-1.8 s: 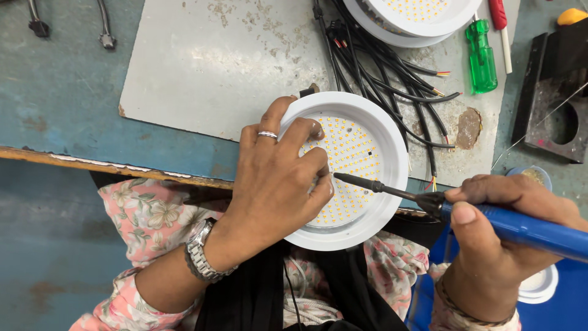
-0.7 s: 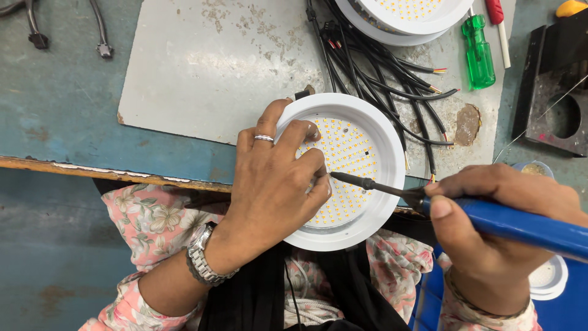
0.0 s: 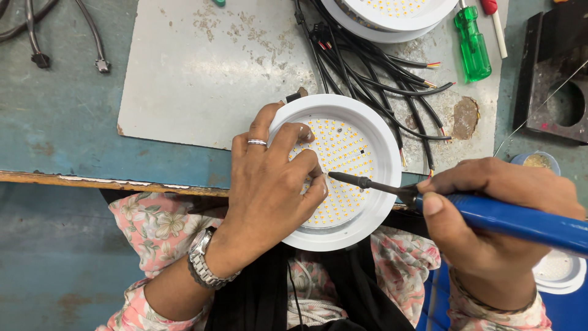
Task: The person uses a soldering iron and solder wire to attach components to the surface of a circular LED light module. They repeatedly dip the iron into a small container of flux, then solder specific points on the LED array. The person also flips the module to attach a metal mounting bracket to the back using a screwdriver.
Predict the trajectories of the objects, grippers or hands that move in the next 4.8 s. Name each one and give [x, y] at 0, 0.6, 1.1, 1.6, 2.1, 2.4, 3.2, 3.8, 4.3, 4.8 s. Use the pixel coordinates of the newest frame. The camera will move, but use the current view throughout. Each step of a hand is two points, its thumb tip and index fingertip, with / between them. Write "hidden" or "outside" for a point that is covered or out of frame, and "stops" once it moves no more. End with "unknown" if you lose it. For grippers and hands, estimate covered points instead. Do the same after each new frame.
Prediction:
blue-handled soldering iron: [434, 203] [441, 204] [501, 192] [399, 215] [433, 136] [424, 137] [419, 143] [415, 143] [516, 187] [587, 198]
round white LED light module: [328, 172] [328, 173] [331, 173] [331, 178] [333, 167] [333, 163] [331, 159] [326, 158] [321, 153] [322, 152]
left hand: [316, 176]/[309, 173] [317, 178]/[306, 175] [320, 179]/[314, 170] [321, 182]/[319, 164] [318, 188]/[316, 176] [317, 172]/[315, 165] [313, 177]/[323, 169] [321, 169]/[320, 165] [315, 163]/[309, 159] [308, 166]/[314, 158]
right hand: [425, 186]/[438, 185] [435, 184]/[444, 180] [537, 198]/[526, 182] [359, 228]/[395, 221] [391, 178]/[425, 151] [383, 172]/[414, 149] [382, 171]/[411, 150] [383, 169]/[408, 150] [441, 179]/[500, 183] [496, 186]/[576, 189]

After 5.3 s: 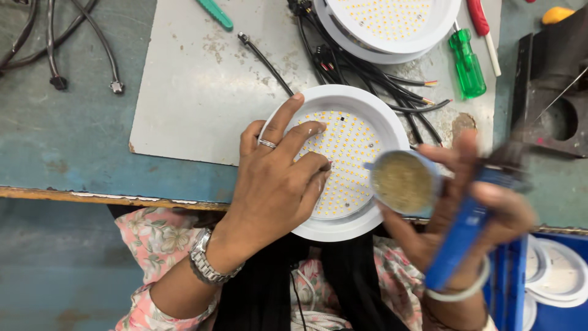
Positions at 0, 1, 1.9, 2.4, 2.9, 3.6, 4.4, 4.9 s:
blue-handled soldering iron: [493, 177] [427, 171] [430, 172] [434, 173] [544, 178] [567, 233] [582, 255] [579, 237]
round white LED light module: [334, 163] [331, 158] [332, 158] [333, 157] [335, 161] [339, 165] [313, 168] [313, 168]
small blue flux container: [403, 182] [361, 169] [361, 169] [362, 170] [446, 165] [548, 190] stops
left hand: [324, 175]/[322, 167] [326, 169]/[319, 160] [330, 169]/[320, 159] [328, 169]/[320, 160] [330, 170]/[322, 167] [331, 174]/[324, 172] [312, 181]/[307, 172] [312, 178]/[306, 171]
right hand: [383, 204]/[477, 180] [347, 187]/[401, 181] [348, 191]/[404, 181] [349, 193]/[406, 182] [418, 182]/[518, 191] [512, 201]/[568, 203] outside/[585, 247] outside/[584, 226]

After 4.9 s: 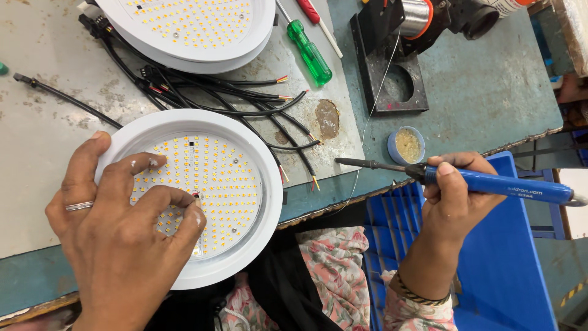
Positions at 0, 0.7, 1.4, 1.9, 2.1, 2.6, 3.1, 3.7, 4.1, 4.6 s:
blue-handled soldering iron: [441, 177] [392, 187] [316, 181] [331, 176] [326, 176] [309, 179] [319, 174] [316, 171] [315, 165] [376, 157]
round white LED light module: [190, 198] [213, 183] [213, 181] [213, 180] [214, 181] stops
left hand: [193, 210]/[183, 205] [205, 193]/[196, 196] [202, 191]/[194, 193] [200, 190]/[193, 194] [201, 191]/[193, 194] [201, 191]/[194, 190] [198, 190]/[192, 192] [199, 191]/[192, 192] [201, 189]/[194, 191] [206, 188]/[191, 168]
right hand: [448, 166]/[441, 165] [414, 181]/[411, 176] [305, 170]/[318, 161] [327, 167]/[345, 150] [323, 166]/[336, 155] [299, 170]/[310, 155] [314, 160]/[323, 153] [314, 158]/[325, 151] [317, 155]/[327, 145] [388, 184]/[389, 163]

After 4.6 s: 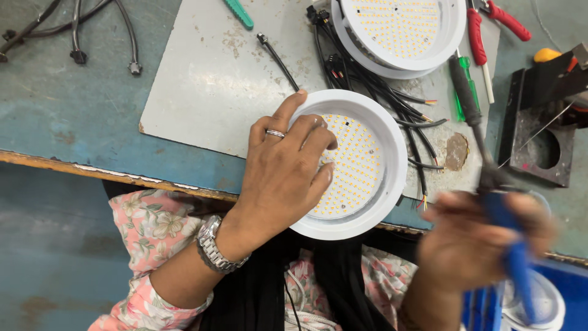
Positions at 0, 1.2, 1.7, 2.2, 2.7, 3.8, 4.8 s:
blue-handled soldering iron: [496, 204] [406, 133] [396, 196] [395, 152] [394, 148] [436, 161] [557, 243]
round white LED light module: [336, 165] [313, 185] [312, 178] [314, 169] [321, 173] [320, 170] [289, 166]
left hand: [329, 165]/[329, 144] [309, 194]/[325, 157] [311, 174]/[311, 144] [292, 179]/[299, 176] [310, 185]/[311, 181] [305, 174]/[306, 169] [290, 176]/[298, 171]
right hand: [501, 233]/[507, 216] [368, 173]/[396, 147] [346, 211]/[380, 205] [361, 186]/[385, 163] [368, 185]/[385, 160] [386, 185]/[423, 173] [467, 223]/[546, 233]

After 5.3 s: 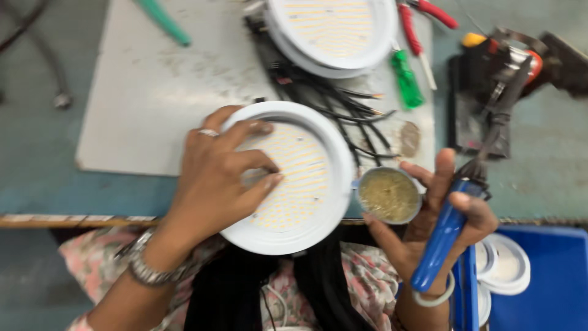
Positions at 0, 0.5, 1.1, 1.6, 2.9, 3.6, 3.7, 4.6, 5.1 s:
blue-handled soldering iron: [467, 190] [361, 156] [353, 162] [348, 159] [456, 172] [503, 217] [504, 223] [503, 230] [503, 233]
small blue flux container: [389, 195] [309, 163] [306, 169] [303, 167] [385, 171] [458, 185] [464, 189] [468, 196] [471, 197]
right hand: [367, 216]/[447, 199] [297, 185]/[335, 166] [297, 190]/[326, 171] [293, 186]/[322, 167] [359, 189]/[425, 183] [431, 198]/[499, 192] [437, 200]/[493, 190] [442, 206]/[485, 194] [445, 206]/[487, 195]

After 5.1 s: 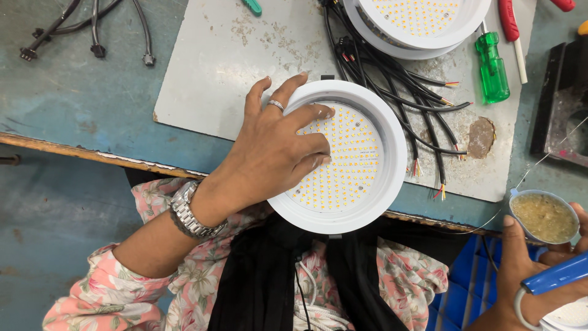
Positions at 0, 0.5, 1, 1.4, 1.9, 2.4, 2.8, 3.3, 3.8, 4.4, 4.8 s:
blue-handled soldering iron: [579, 267] [579, 256] [582, 250] outside [459, 177] [446, 167] [444, 169] [441, 170] [435, 171] [437, 171] [423, 188]
round white LED light module: [332, 157] [332, 158] [334, 156] [333, 155] [329, 150] stops
small blue flux container: [544, 218] [549, 212] [549, 201] [546, 200] hidden hidden hidden hidden hidden hidden hidden
left hand: [327, 159]/[320, 153] [324, 160]/[321, 152] [327, 160]/[324, 150] [327, 158]/[324, 150] [324, 152]/[320, 143] [321, 147]/[317, 142] [319, 144]/[318, 141] [319, 143]/[314, 142] [318, 141]/[312, 143] [314, 143]/[305, 144] [314, 142]/[306, 146]
right hand: [507, 223]/[566, 219] [512, 212]/[566, 211] [527, 213]/[583, 219] outside/[583, 234] [468, 165]/[484, 164] [448, 151]/[462, 151] [445, 151]/[462, 153] [440, 157]/[457, 156] [431, 157]/[453, 153] [431, 158]/[449, 155] [416, 177]/[437, 173]

